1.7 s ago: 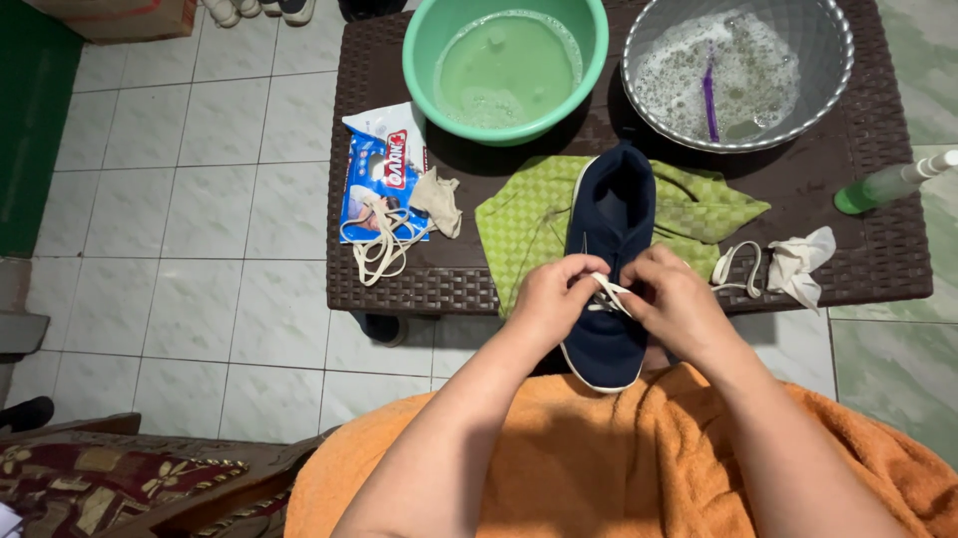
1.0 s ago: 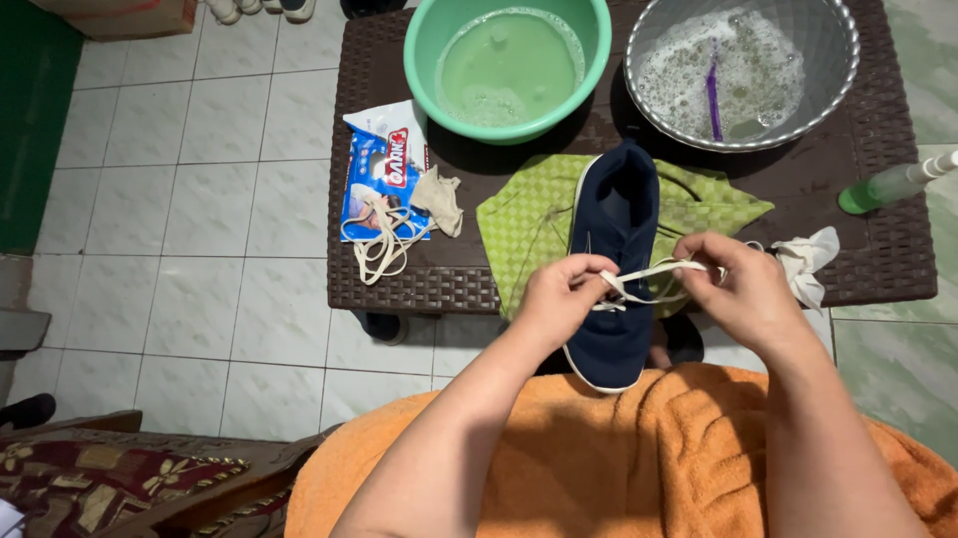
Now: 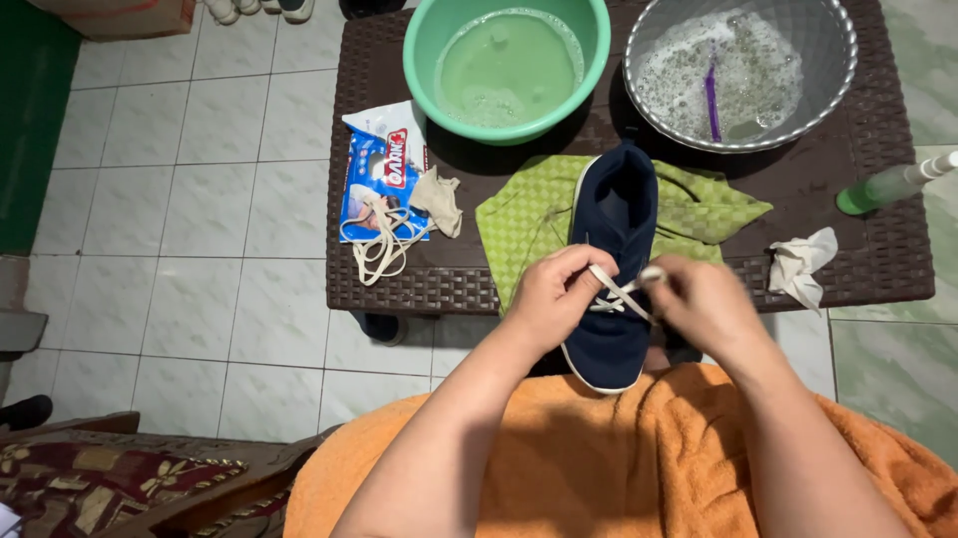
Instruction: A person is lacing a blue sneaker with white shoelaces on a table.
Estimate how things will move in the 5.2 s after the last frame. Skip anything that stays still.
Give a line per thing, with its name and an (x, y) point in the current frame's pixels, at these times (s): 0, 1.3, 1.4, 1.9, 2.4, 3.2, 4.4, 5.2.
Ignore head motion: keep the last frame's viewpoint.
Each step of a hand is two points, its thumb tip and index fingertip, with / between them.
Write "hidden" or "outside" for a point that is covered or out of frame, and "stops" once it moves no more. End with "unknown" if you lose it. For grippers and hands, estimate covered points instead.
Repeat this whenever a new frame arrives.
white shoelace of the sneaker: (617, 290) (606, 291) (606, 290) (616, 294) (621, 295) (616, 290) (623, 271) (601, 280)
left hand: (607, 263)/(617, 267) (394, 215)/(421, 210) (380, 224)/(410, 221) (782, 514)/(810, 510) (723, 432)/(778, 448) (591, 290)/(598, 276) (575, 265)/(581, 268) (510, 220)/(509, 219)
right hand: (645, 288)/(641, 281) (696, 245)/(693, 225) (695, 244)/(693, 226) (699, 249)/(697, 224) (651, 307)/(662, 327) (635, 298)/(648, 264) (952, 246)/outside (865, 221)/(858, 218)

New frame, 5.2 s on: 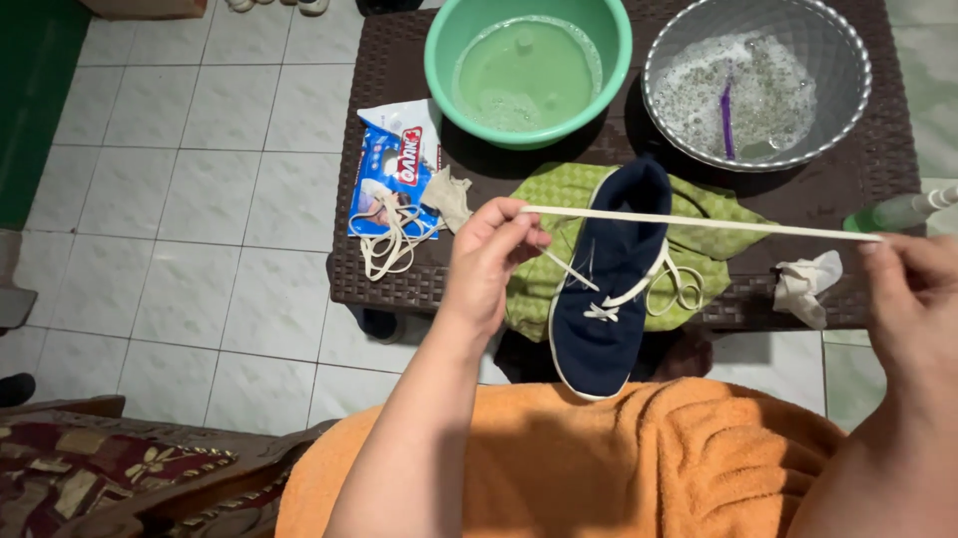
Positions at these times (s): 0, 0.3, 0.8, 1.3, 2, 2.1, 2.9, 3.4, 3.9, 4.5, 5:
navy blue sneaker: (608, 275) (608, 275) (608, 275) (621, 273) (624, 269) stops
white shoelace of the sneaker: (614, 284) (624, 275) (609, 280) (613, 293) (623, 298) (623, 298) (619, 295) (663, 305) (625, 276) (645, 288) (627, 285)
left hand: (531, 219)/(530, 217) (577, 239)/(576, 235) (571, 258)/(570, 255) (597, 297)/(583, 295) (616, 266)/(603, 271) (608, 261)/(594, 268) (547, 231)/(527, 208) (647, 299)/(659, 285) (576, 250)/(587, 238) (619, 282)/(625, 272) (617, 287)/(625, 279)
right hand: (873, 242)/(867, 239) (737, 263)/(725, 258) (652, 288)/(644, 269) (646, 291)/(648, 283) (651, 296)/(649, 292) (651, 296)/(651, 293) (712, 263)/(719, 256) (692, 313)/(690, 286) (869, 293)/(897, 280) (709, 299)/(705, 295) (657, 282)/(654, 267)

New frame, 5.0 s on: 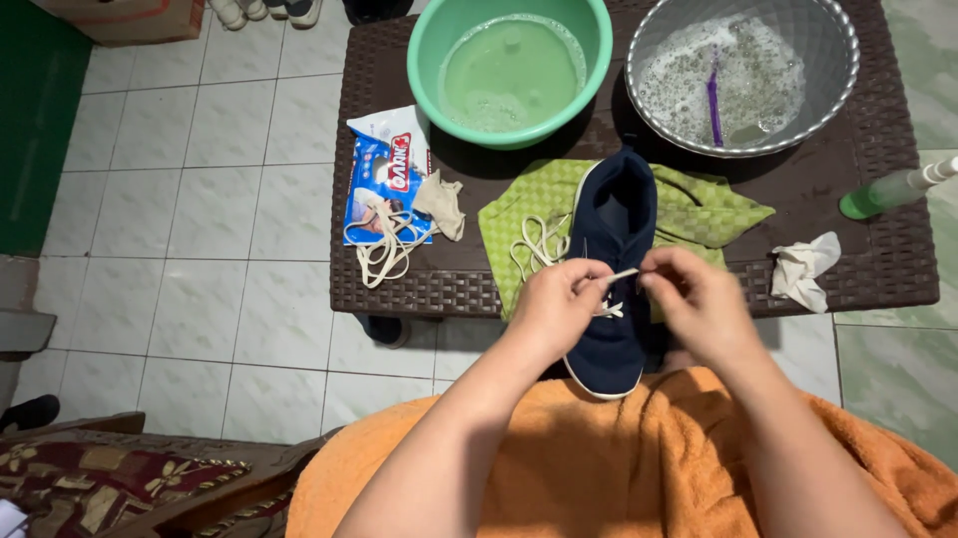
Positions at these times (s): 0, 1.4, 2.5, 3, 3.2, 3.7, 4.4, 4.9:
navy blue sneaker: (612, 266) (613, 266) (611, 269) (607, 275) (610, 278) (612, 275) (617, 295) (617, 295)
white shoelace of the sneaker: (615, 284) (624, 300) (613, 297) (613, 300) (612, 301) (611, 304) (604, 297) (627, 328)
left hand: (604, 287)/(612, 278) (618, 301)/(619, 297) (626, 316)/(603, 273) (612, 328)/(583, 270) (615, 326)/(586, 270) (592, 295)/(575, 297) (581, 278)/(576, 285) (626, 396)/(606, 392)
right hand: (645, 280)/(642, 265) (642, 300)/(641, 292) (698, 269)/(692, 268) unknown

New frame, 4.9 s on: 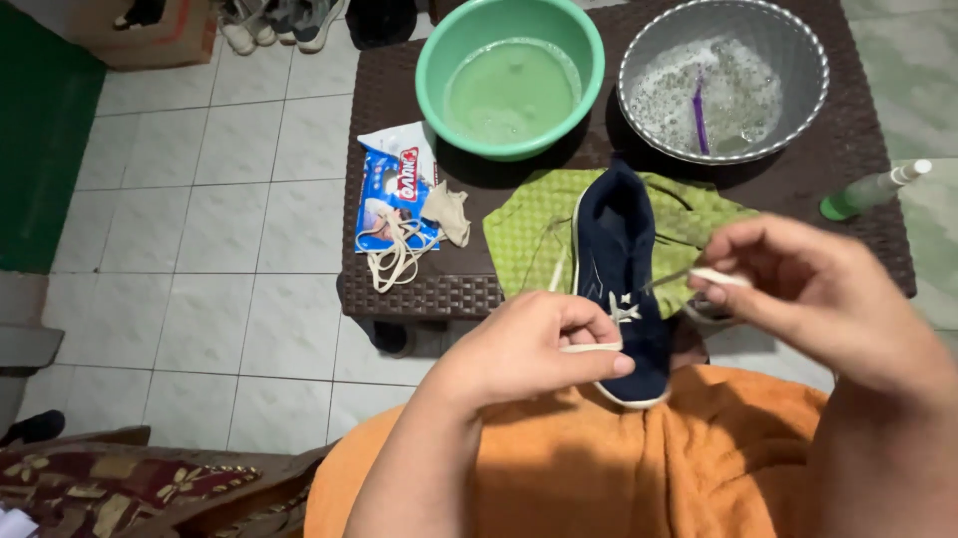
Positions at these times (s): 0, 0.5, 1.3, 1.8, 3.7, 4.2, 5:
navy blue sneaker: (618, 278) (618, 278) (618, 278) (618, 296) (601, 267) stops
white shoelace of the sneaker: (624, 309) (564, 289) (615, 321) (624, 302) (612, 282) (605, 288) (605, 275)
left hand: (626, 367)/(608, 366) (641, 370)/(649, 298) (582, 301)/(583, 294) (616, 344)/(564, 294) (504, 231)/(510, 231) (587, 278)/(593, 259) (597, 265)/(589, 262)
right hand: (710, 303)/(699, 266) (538, 245)/(510, 229) (677, 265)/(675, 260) (662, 285)/(657, 288) (934, 226)/(933, 192) (623, 299)/(622, 284) (617, 256)/(617, 252)

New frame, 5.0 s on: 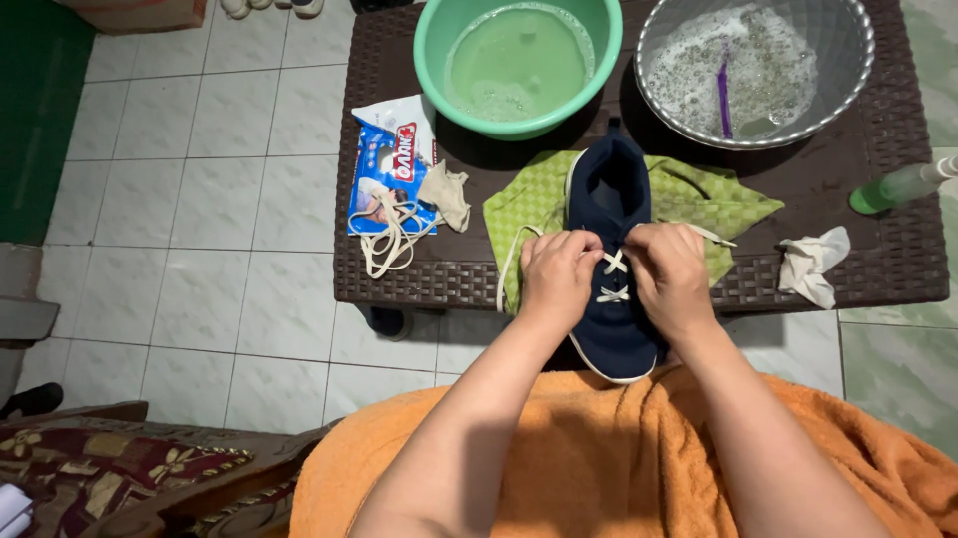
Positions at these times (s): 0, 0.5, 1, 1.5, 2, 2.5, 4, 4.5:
white shoelace of the sneaker: (614, 266) (613, 265) (612, 266) (611, 267) (613, 271) (613, 268) (611, 267) (613, 293)
left hand: (604, 255)/(597, 251) (601, 263)/(594, 258) (596, 258)/(589, 257) (604, 272)/(597, 257) (587, 258)/(574, 261) (607, 247)/(602, 245) (573, 259)/(600, 231) (468, 260)/(478, 234)
right hand: (627, 247)/(627, 242) (633, 244)/(638, 238) (637, 242)/(646, 235) (629, 248)/(639, 241) (645, 272)/(641, 256) (632, 255)/(636, 244) (627, 289)/(624, 267) (664, 293)/(659, 302)

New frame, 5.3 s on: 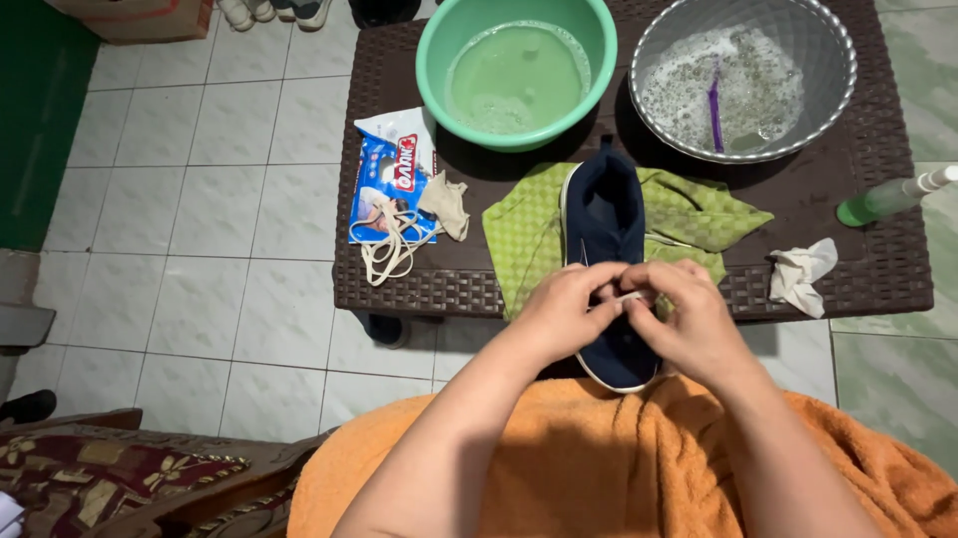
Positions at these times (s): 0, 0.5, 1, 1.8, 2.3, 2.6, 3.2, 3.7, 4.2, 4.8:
navy blue sneaker: (608, 257) (608, 257) (608, 257) (608, 257) (608, 257) (608, 257) (608, 257) (608, 257) (590, 271) (592, 264)
white shoelace of the sneaker: (623, 297) (602, 290) (601, 305) (610, 297) (577, 310) (583, 310) (602, 300) (618, 296) (605, 298) (600, 298)
left hand: (611, 301)/(623, 275) (557, 266)/(563, 273) (489, 234)/(485, 219) (610, 285)/(621, 273) (510, 216)/(519, 212) (450, 193)/(462, 187) (597, 280)/(600, 276) (614, 284)/(621, 271) (581, 326)/(544, 267) (579, 277)/(590, 276)

